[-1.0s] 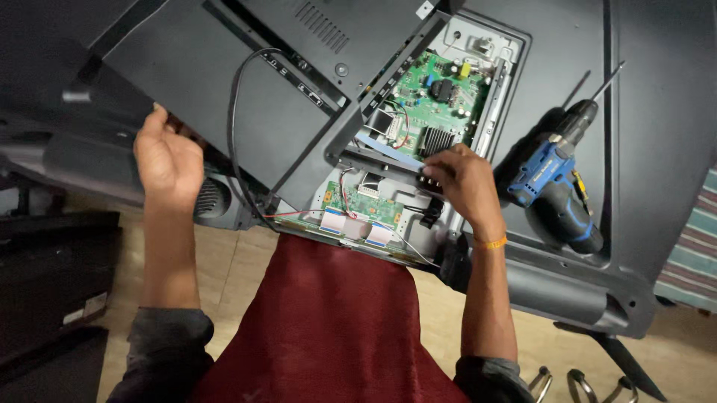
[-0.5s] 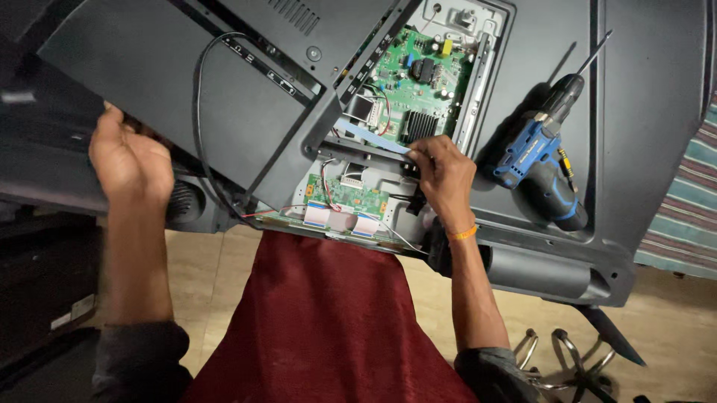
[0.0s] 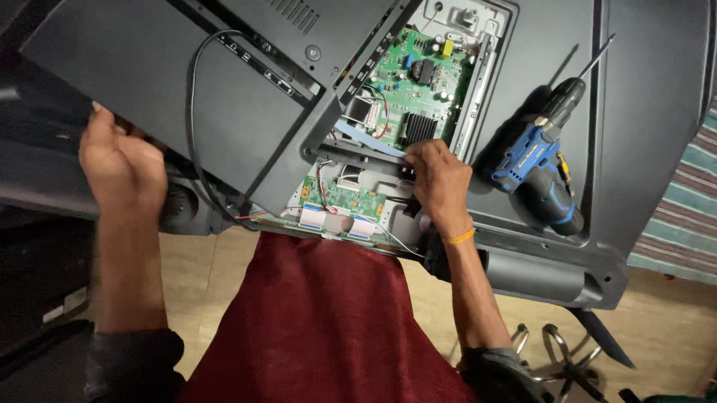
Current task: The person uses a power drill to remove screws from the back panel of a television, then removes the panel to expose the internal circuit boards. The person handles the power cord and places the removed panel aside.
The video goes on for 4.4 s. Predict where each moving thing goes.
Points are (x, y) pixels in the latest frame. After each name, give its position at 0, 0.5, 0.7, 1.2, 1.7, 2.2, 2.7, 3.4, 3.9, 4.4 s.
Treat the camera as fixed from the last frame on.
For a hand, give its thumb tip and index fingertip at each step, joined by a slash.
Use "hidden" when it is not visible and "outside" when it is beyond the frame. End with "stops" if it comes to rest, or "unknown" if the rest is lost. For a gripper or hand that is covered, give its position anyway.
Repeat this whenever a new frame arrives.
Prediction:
black plastic TV back panel: (213, 67) (221, 69) (214, 69) (223, 56) (223, 56) (223, 56) (223, 56) (223, 56) (223, 56) (235, 56)
light blue ribbon cable: (372, 141) (379, 139) (377, 141) (421, 162) (411, 160) (400, 166) (401, 164) (432, 142) (416, 130) (417, 130)
left hand: (99, 101)/(112, 79) (113, 108)/(124, 86) (89, 102)/(115, 119) (394, 169)/(413, 147) (413, 148)/(396, 145) (402, 174)/(397, 162) (398, 172)/(396, 156) (428, 154)/(433, 129) (374, 193)/(376, 139) (329, 209)/(335, 146)
right hand: (412, 154)/(413, 154) (415, 154)/(417, 153) (433, 151)/(434, 146) (440, 166)/(440, 158) (408, 167)/(419, 153) (411, 168)/(414, 155) (412, 168)/(414, 162) (442, 145)/(449, 137) (440, 152)/(427, 138) (439, 157)/(428, 136)

